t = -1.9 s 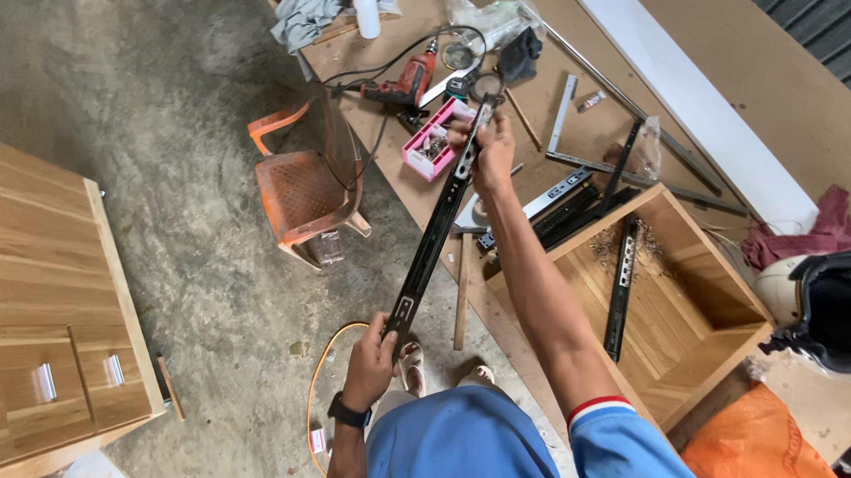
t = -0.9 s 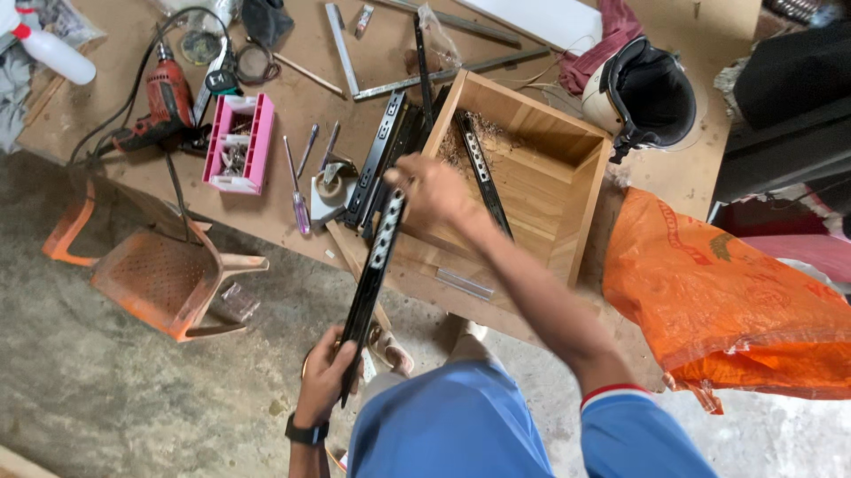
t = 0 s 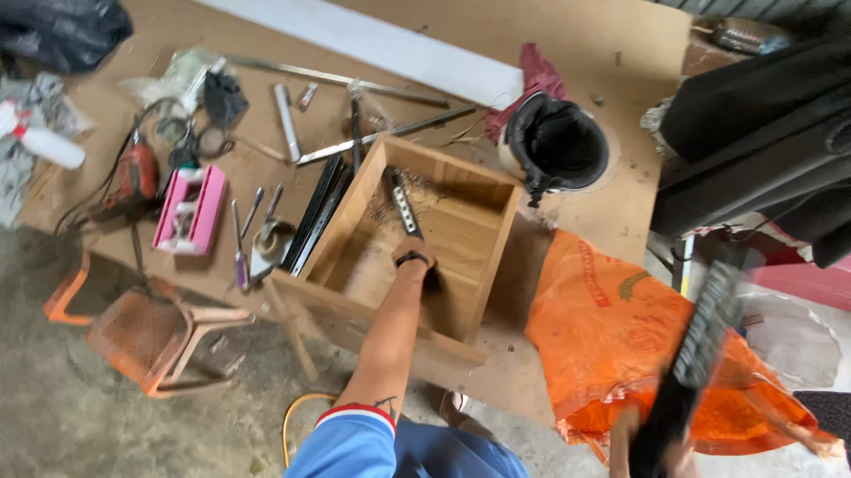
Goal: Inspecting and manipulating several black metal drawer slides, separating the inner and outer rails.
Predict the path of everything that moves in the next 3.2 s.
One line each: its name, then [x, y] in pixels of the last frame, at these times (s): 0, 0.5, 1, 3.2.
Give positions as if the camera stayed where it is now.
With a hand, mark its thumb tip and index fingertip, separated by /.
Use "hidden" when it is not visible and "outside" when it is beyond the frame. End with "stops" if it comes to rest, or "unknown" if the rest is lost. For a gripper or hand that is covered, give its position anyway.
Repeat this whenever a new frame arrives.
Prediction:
black metal drawer slide: [691, 358] hidden hidden [654, 423]
black metal drawer slide: [406, 219] [410, 221] [389, 207] [375, 245]
left hand: [433, 253]/[423, 256] [432, 271]/[421, 268] [402, 220]/[405, 228] [373, 292]/[380, 300]

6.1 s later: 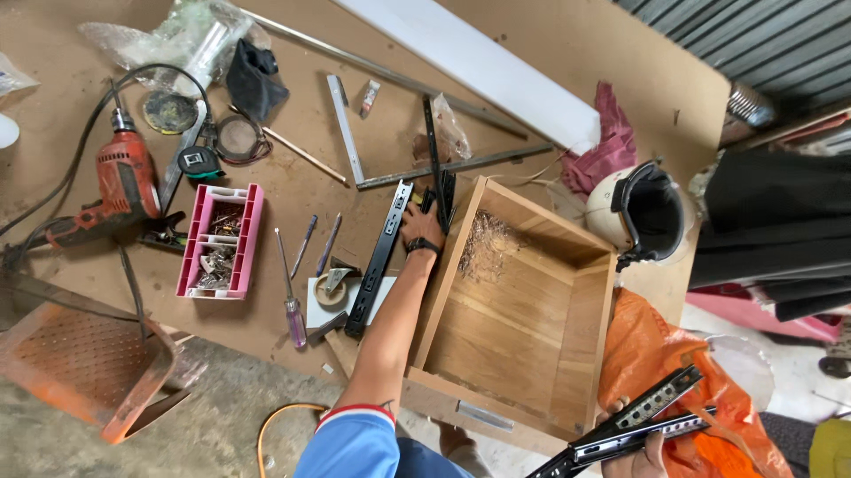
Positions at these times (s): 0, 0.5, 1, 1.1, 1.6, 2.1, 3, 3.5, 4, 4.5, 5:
black metal drawer slide: hidden hidden [637, 446] [633, 449] [635, 451] [656, 458] outside [644, 434] [640, 459] outside outside
black metal drawer slide: hidden hidden [634, 428] [624, 432] [633, 429] [631, 440] outside [683, 468] outside outside outside
black metal drawer slide: hidden [435, 221] [386, 219] [376, 225] [393, 250] [396, 253] [493, 360] [508, 345] [565, 330] outside outside
thin dark metal rail: [433, 153] [433, 153] [337, 117] [324, 118] stops
left hand: [438, 225]/[440, 200] [443, 220]/[428, 180] [388, 163]/[388, 176] [377, 151]/[374, 174] [406, 217]/[374, 193] [444, 226]/[419, 188] [487, 397]/[490, 370] [491, 395]/[494, 392] [533, 385]/[525, 393] outside outside

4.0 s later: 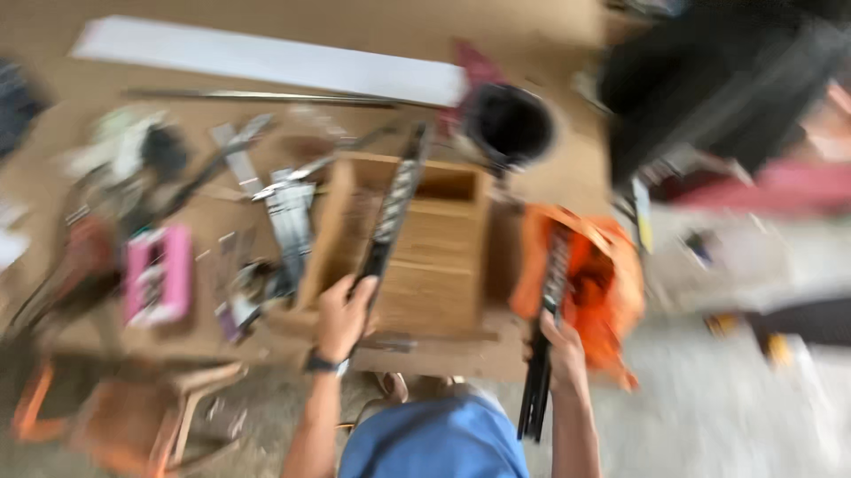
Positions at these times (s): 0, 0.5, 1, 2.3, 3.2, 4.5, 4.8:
black metal drawer slide: [545, 332] [666, 350] [674, 314] [697, 384] [532, 353] [331, 351] [298, 364]
black metal drawer slide: [545, 332] [665, 350] [674, 314] [697, 384] [534, 354] hidden [532, 400]
black metal drawer slide: [386, 232] [511, 357] [573, 381] hidden hidden hidden hidden
left hand: [370, 287]/[374, 299] [451, 406]/[444, 412] [557, 447]/[552, 462] [571, 293]/[557, 283] [566, 411]/[531, 370] outside outside
right hand: [545, 317]/[539, 325] [656, 348]/[661, 321] [663, 314]/[652, 285] [691, 371]/[669, 360] [531, 340]/[543, 367] [312, 141]/[318, 137] [349, 127]/[343, 115]

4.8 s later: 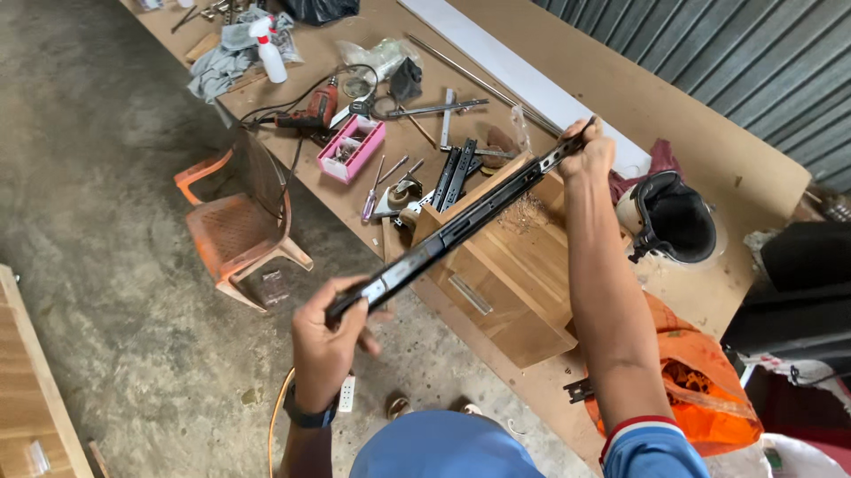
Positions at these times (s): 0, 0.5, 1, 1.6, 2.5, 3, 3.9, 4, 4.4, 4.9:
black metal drawer slide: [459, 226] [454, 253] [350, 214] [295, 215] [354, 208] [300, 187] [330, 193] [342, 185] [386, 177] [378, 169]
left hand: [369, 310]/[376, 291] [419, 316]/[425, 290] [220, 243]/[235, 228] [228, 179]/[260, 180] [339, 160]/[350, 176] [272, 180]/[309, 181] [295, 175]/[325, 160] [317, 175]/[339, 151] [380, 173]/[391, 160] [372, 183]/[385, 171]
right hand: [593, 124]/[596, 114] [547, 161]/[542, 146] [513, 181]/[524, 178] [415, 287]/[406, 248] [382, 259]/[381, 241] [387, 270]/[393, 289] [440, 306]/[436, 330] [442, 300]/[435, 321] [435, 302]/[429, 325] [452, 325]/[440, 334]

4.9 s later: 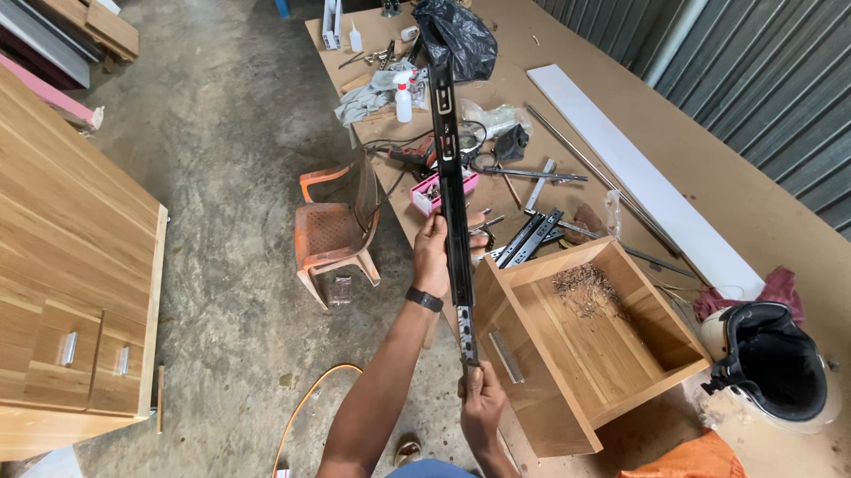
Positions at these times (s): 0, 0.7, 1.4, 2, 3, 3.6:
black metal drawer slide: [453, 212] [450, 241] [431, 269] [422, 253] [406, 246] [412, 248]
left hand: [444, 223]/[458, 216] [436, 243]/[467, 230] [415, 274]/[442, 262] [425, 280]/[455, 269] [432, 289]/[453, 282] [438, 303]/[444, 306]
right hand: [477, 377]/[464, 381] [522, 384]/[519, 357] [558, 332]/[523, 316] [546, 319]/[515, 296] [469, 315]/[471, 328] [444, 333]/[446, 348]

